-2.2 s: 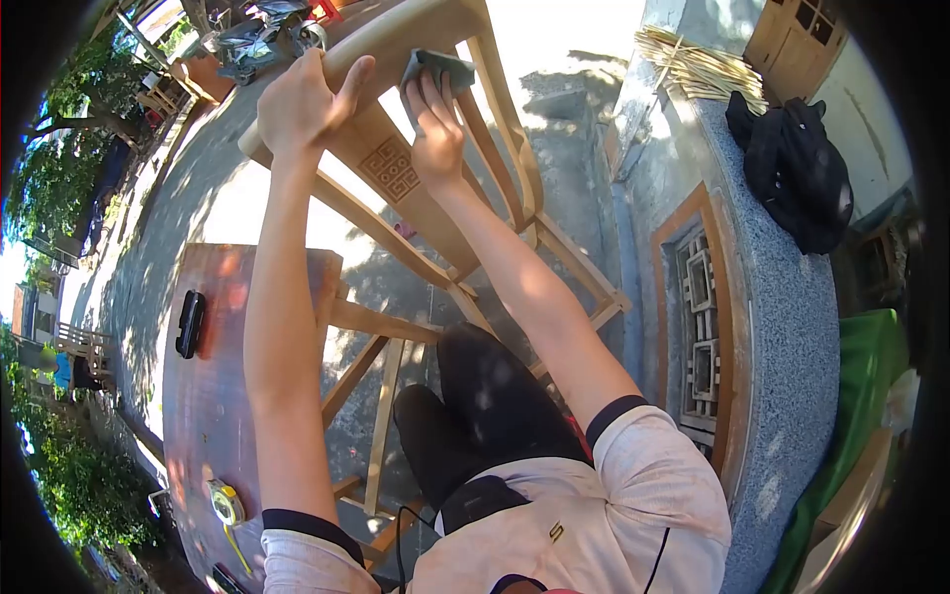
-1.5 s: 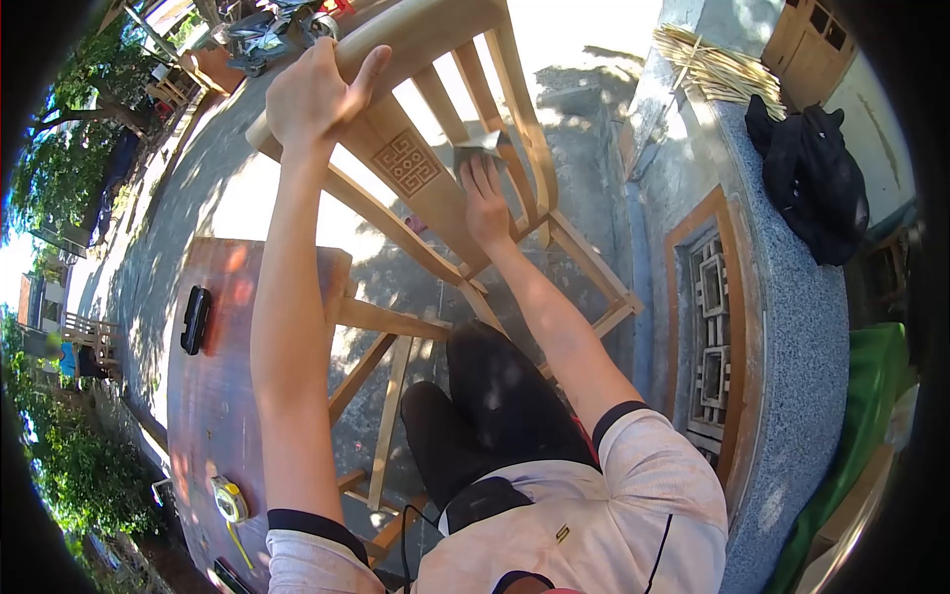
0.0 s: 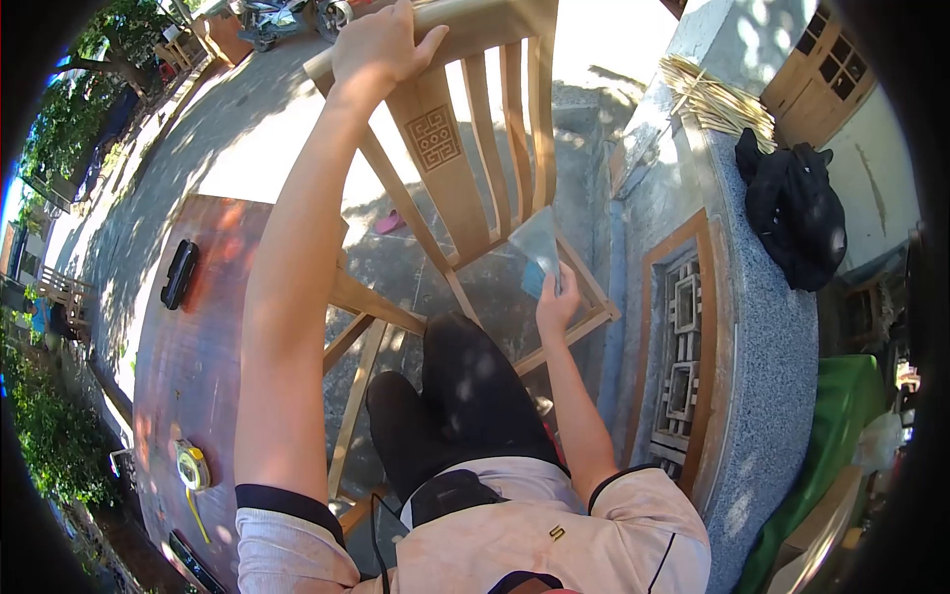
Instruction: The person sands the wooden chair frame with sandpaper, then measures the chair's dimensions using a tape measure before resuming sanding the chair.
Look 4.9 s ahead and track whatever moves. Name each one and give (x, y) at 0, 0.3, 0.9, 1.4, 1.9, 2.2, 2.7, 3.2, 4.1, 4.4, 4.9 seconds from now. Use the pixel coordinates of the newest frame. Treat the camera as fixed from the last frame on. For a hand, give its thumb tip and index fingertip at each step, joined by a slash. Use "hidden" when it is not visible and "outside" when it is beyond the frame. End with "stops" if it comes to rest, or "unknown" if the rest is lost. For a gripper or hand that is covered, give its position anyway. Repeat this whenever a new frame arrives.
wooden chair frame: (471, 235) (490, 227) (480, 218) stops
blue-gray sandpaper sheet: (537, 252) (581, 332) (545, 293) (515, 290) (528, 285) (528, 290) (542, 288) (521, 303) (525, 287) (517, 307) (509, 316)
left hand: (443, 30)/(403, 22) (509, 19)/(476, 5) (546, 291)/(509, 287) (518, 286)/(488, 274) (516, 280)/(491, 273) (508, 297)/(485, 284) (521, 326)/(480, 308) (523, 272)/(500, 284) (519, 275)/(495, 282) (522, 289)/(508, 280) (522, 287)/(512, 277)
right hand: (551, 274)/(555, 261) (595, 353)/(599, 341) (556, 327)/(558, 303) (538, 319)/(540, 294) (563, 305)/(535, 305) (557, 299)/(532, 311) (572, 289)/(574, 267) (556, 275)/(568, 253) (524, 297)/(529, 279) (537, 287)/(538, 280) (540, 279)/(535, 278)

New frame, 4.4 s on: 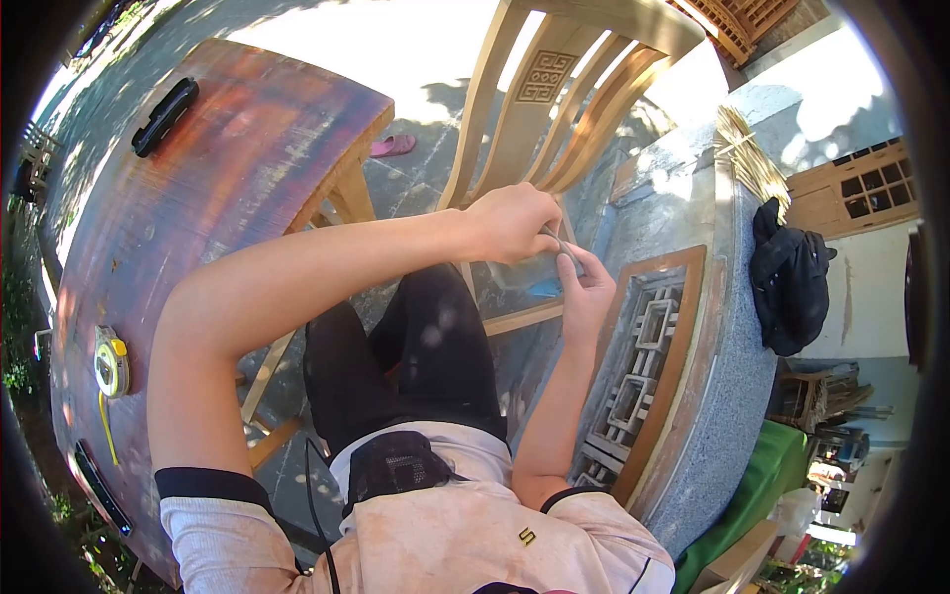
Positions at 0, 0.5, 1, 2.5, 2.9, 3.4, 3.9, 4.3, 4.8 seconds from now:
wooden chair frame: (502, 172) (502, 172) (502, 172) (490, 192) stops
blue-gray sandpaper sheet: (537, 267) (525, 275) (545, 261) (560, 309) (560, 312) (544, 317) (539, 321) (537, 322) (489, 296)
left hand: (556, 251)/(542, 237) (557, 249)/(545, 236) (566, 228)/(552, 223) (492, 365)/(489, 328) (500, 362)/(489, 332) (494, 359)/(478, 330) (476, 361)/(462, 327) (478, 366)/(467, 330) (477, 375)/(474, 344)
right hand: (560, 255)/(563, 249) (566, 249)/(559, 245) (570, 242)/(555, 232) (554, 326)/(545, 308) (554, 329)/(545, 310) (535, 333)/(527, 312) (528, 336)/(522, 314) (526, 335)/(522, 313) (487, 308)/(477, 284)

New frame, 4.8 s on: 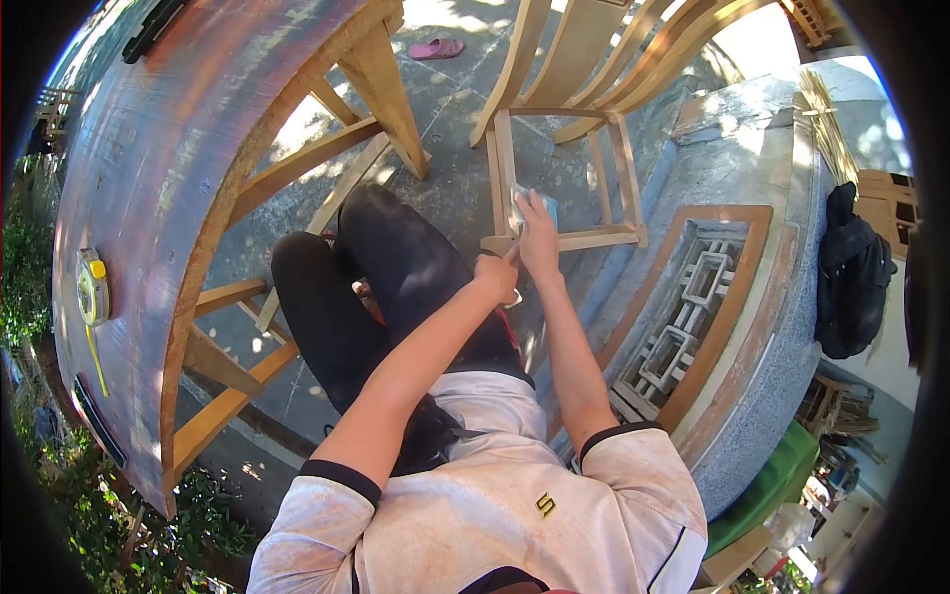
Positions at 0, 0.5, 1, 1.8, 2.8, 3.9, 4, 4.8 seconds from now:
blue-gray sandpaper sheet: (534, 211) (523, 175) (516, 146) (513, 184) (504, 128) (529, 220) (611, 200) (642, 196)
right hand: (531, 224)/(523, 195) (509, 189)/(495, 158) (509, 162)/(494, 133) (517, 204)/(501, 175) (508, 155)/(496, 130) (551, 234)/(535, 203) (612, 226)/(612, 189) (626, 200)/(625, 176)

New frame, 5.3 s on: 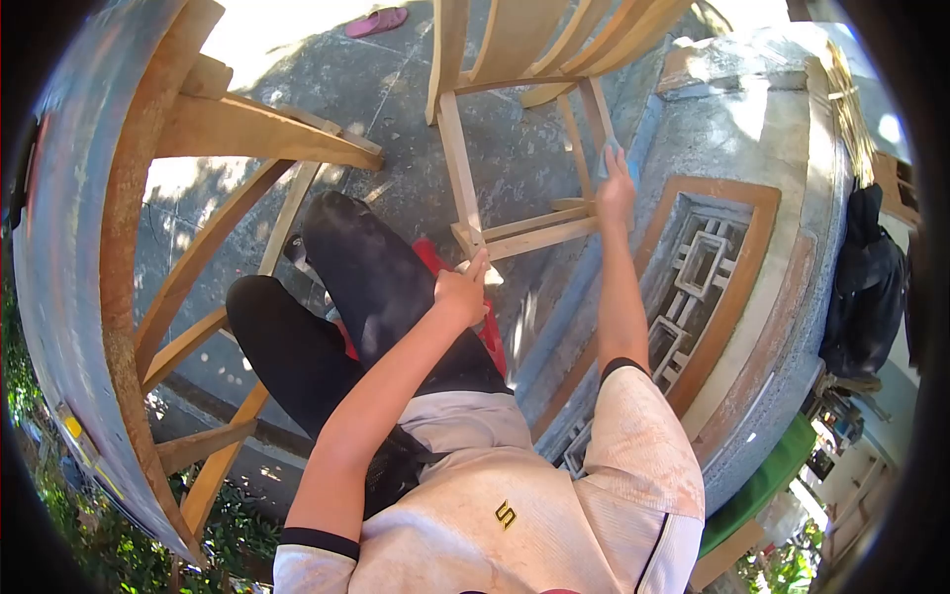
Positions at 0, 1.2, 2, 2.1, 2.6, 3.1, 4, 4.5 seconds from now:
blue-gray sandpaper sheet: (619, 160) (543, 80) (506, 91) (512, 88) (476, 95) (498, 91) (511, 88) (500, 93)
right hand: (612, 178)/(610, 146) (534, 77)/(551, 69) (525, 74)/(526, 66) (527, 74)/(526, 68) (490, 86)/(498, 79) (518, 71)/(521, 66) (522, 71)/(532, 69) (514, 74)/(518, 66)

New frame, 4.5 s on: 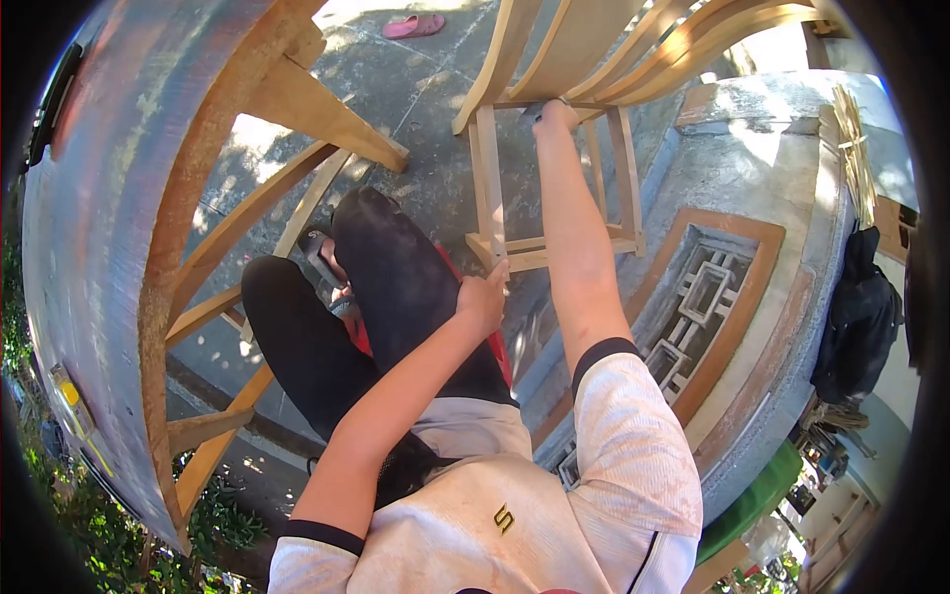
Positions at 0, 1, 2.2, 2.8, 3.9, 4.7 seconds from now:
blue-gray sandpaper sheet: (534, 113) (595, 238) (567, 247) (582, 244) (570, 241) (590, 238)
right hand: (550, 96)/(554, 89) (610, 248)/(593, 243) (563, 272)/(573, 269) (573, 247)/(573, 249) (575, 239)/(576, 235) (599, 237)/(598, 232)

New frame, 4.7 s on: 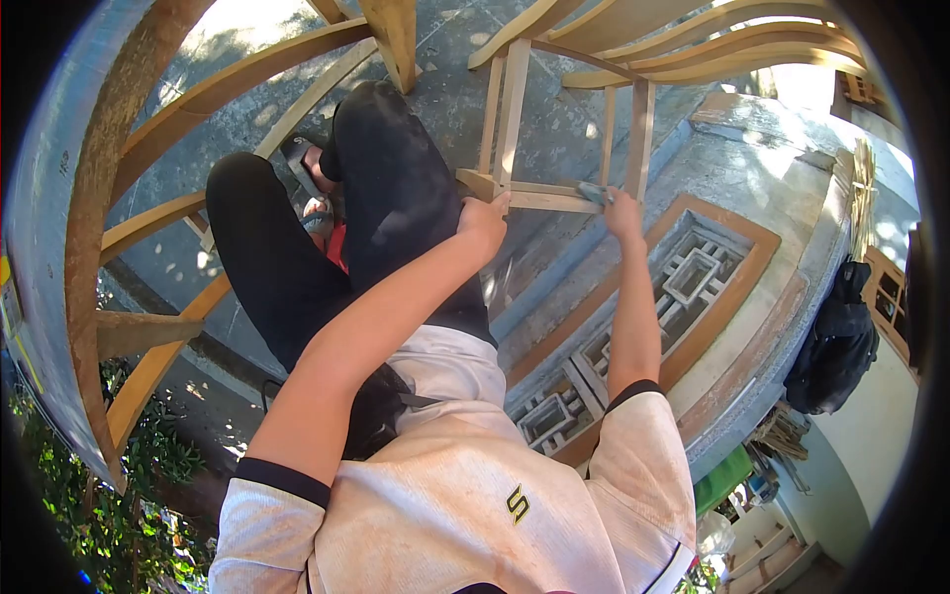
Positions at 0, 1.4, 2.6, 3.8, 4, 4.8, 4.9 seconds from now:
blue-gray sandpaper sheet: (594, 195) (540, 205) (619, 195) (563, 197) (596, 196) (649, 106) (647, 122)
left hand: (493, 242)/(489, 221) (538, 196)/(524, 186) (507, 232)/(510, 184) (494, 226)/(504, 185) (494, 225)/(504, 186) (498, 236)/(505, 187) (500, 242)/(507, 189)
right hand: (603, 195)/(603, 191) (546, 208)/(548, 197) (615, 208)/(618, 182) (570, 204)/(562, 188) (602, 205)/(597, 192) (645, 116)/(655, 100) (637, 144)/(647, 122)

